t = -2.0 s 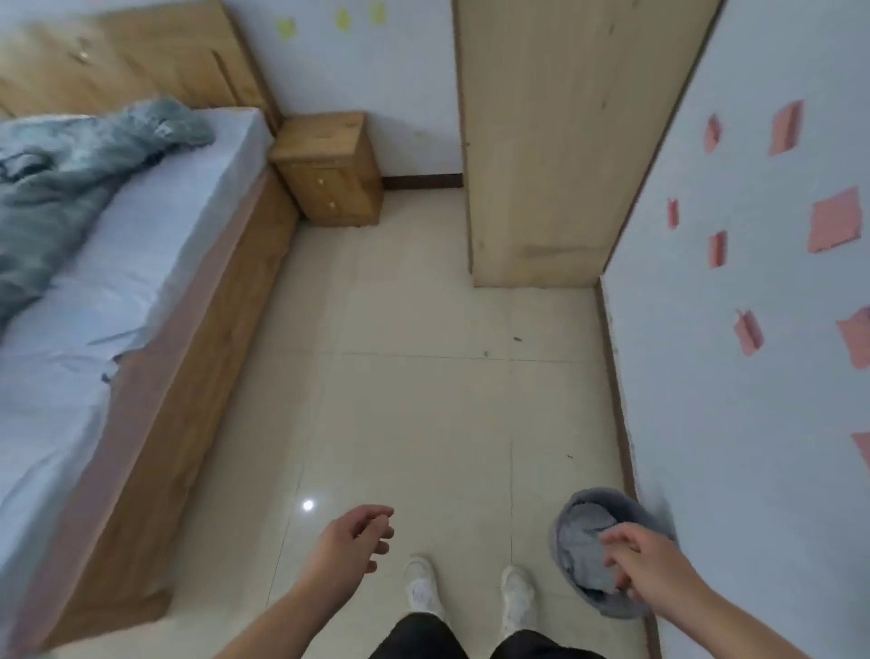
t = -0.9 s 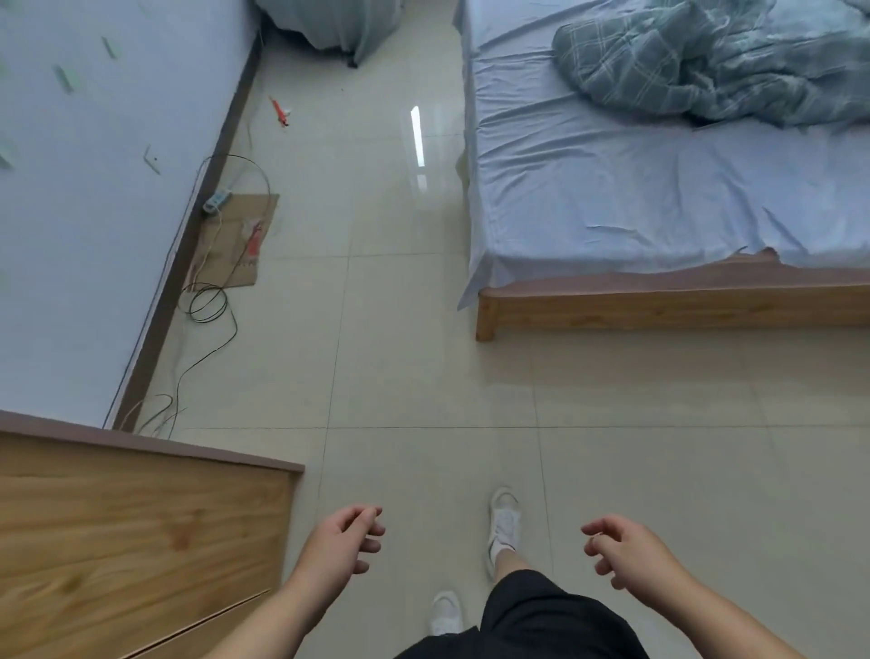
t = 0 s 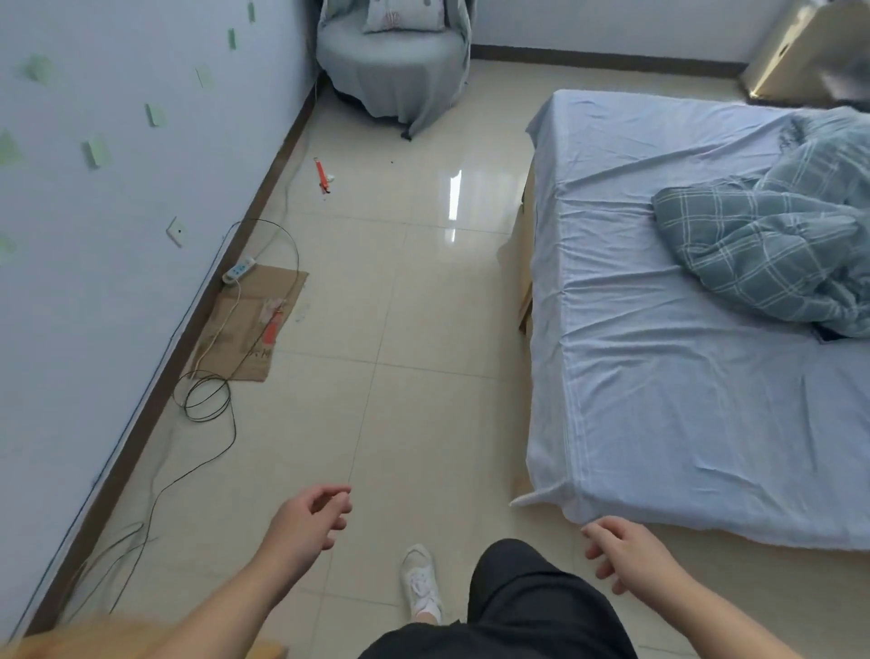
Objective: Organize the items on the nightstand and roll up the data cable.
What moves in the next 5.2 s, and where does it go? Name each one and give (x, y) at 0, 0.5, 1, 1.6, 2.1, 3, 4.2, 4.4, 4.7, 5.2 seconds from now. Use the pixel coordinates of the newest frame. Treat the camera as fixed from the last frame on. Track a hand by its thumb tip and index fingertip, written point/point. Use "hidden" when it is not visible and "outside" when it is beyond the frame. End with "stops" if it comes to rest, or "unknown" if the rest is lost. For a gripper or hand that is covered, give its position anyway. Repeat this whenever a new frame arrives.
left hand: (341, 500)/(350, 495) (370, 303)/(380, 303) (364, 194)/(371, 194) (413, 59)/(420, 60) (422, 24)/(427, 23) outside outside outside outside outside
right hand: (593, 535)/(585, 546) (550, 329)/(547, 341) (516, 151)/(511, 160) (527, 116)/(524, 118) (523, 0)/(519, 2) outside (713, 3)/outside outside outside outside

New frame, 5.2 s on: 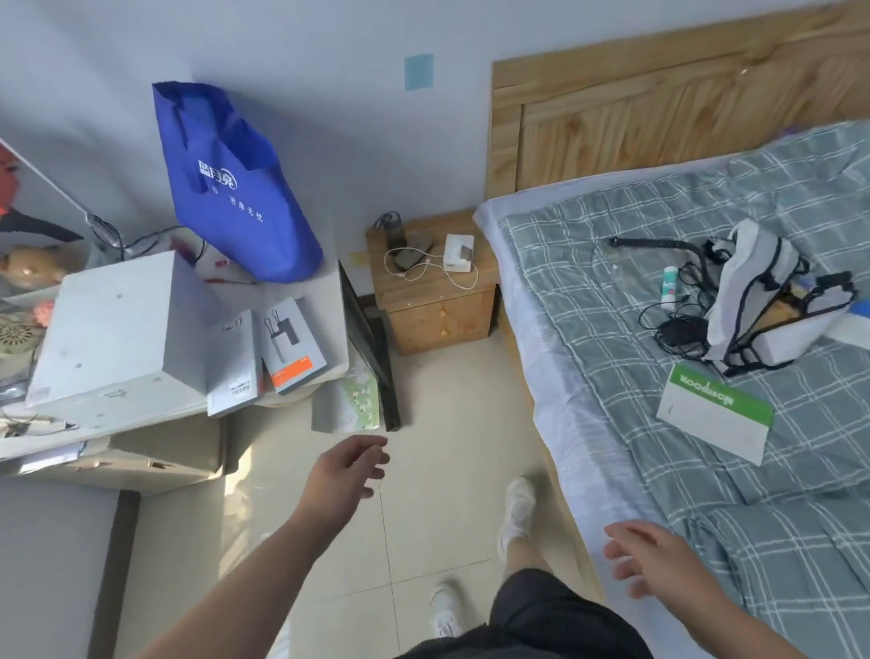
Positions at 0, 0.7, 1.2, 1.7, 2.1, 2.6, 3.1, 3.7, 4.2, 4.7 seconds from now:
white tissue pack: (458, 253) (458, 253) (458, 253) (458, 250) (461, 258) (467, 226) (470, 228) (467, 219) (465, 211) (466, 210)
brown glasses case: (412, 253) (412, 253) (412, 253) (412, 253) (414, 251) (417, 241) (431, 237) (447, 229) (446, 221) (446, 221)
left hand: (372, 452)/(386, 448) (395, 308)/(403, 303) (393, 224)/(399, 220) (418, 251)/(422, 248) (421, 260)/(417, 247) (430, 240)/(429, 230) (438, 233)/(435, 222) (447, 212)/(434, 210) (442, 220)/(439, 217) (409, 239)/(380, 227)
right hand: (613, 541)/(610, 551) (528, 249)/(525, 252) (487, 204)/(484, 209) (449, 244)/(464, 234) (441, 261)/(460, 236) (456, 230)/(466, 205) (459, 233)/(469, 209) (459, 222)/(467, 204) (453, 213)/(461, 201) (460, 279)/(457, 278)

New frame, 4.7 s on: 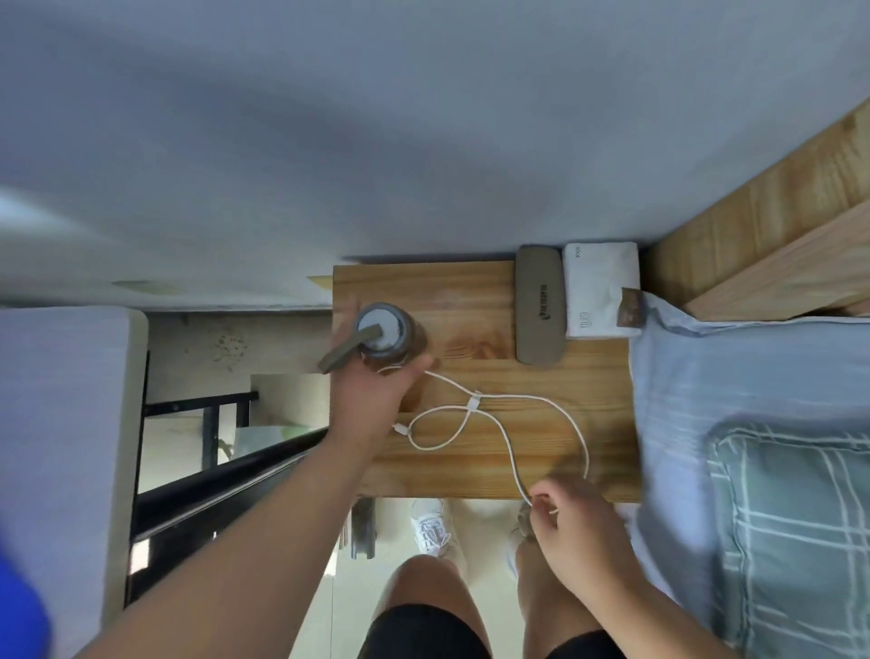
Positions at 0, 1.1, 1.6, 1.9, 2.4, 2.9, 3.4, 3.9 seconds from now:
white data cable: (487, 419) (479, 417) (468, 437) (519, 543) outside hidden hidden outside
left hand: (430, 362)/(362, 301) (426, 397)/(400, 372) (447, 425)/(451, 445) outside/(716, 654) unknown
right hand: (538, 510)/(531, 503) (494, 409)/(488, 399) (480, 438)/(478, 418) (563, 491)/(561, 542) unknown

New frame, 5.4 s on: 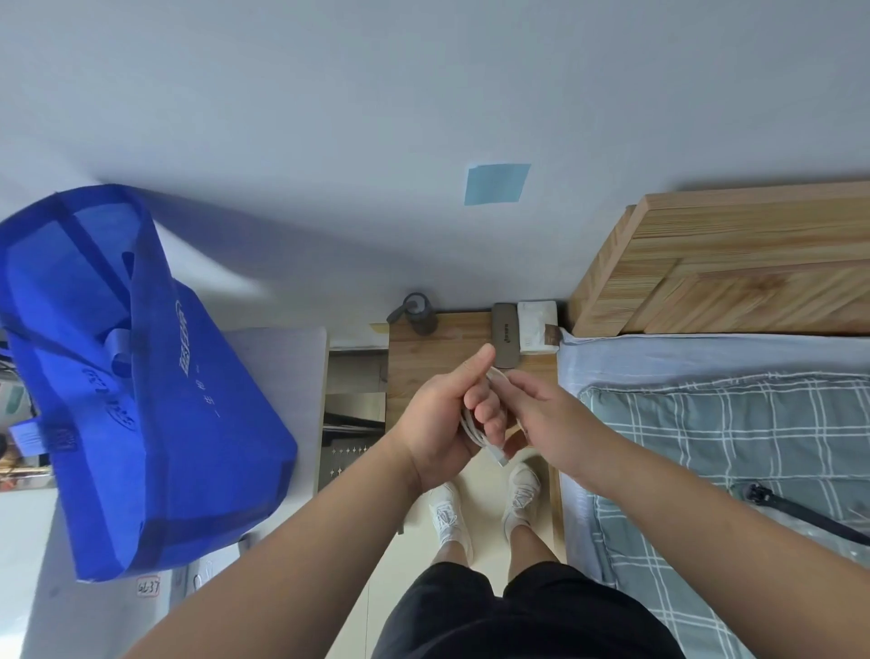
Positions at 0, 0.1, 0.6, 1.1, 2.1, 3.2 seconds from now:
white data cable: (481, 428) (487, 429) (501, 416) (493, 417) (496, 400) (468, 373)
left hand: (495, 351)/(466, 408) (509, 359)/(485, 408) (497, 362)/(496, 408) (503, 379)/(490, 414) (504, 364)/(467, 395) (460, 384)/(457, 380)
right hand: (489, 375)/(477, 407) (497, 375)/(492, 408) (510, 388)/(492, 402) (507, 388)/(495, 400) (504, 409)/(505, 403) (475, 383)/(475, 377)

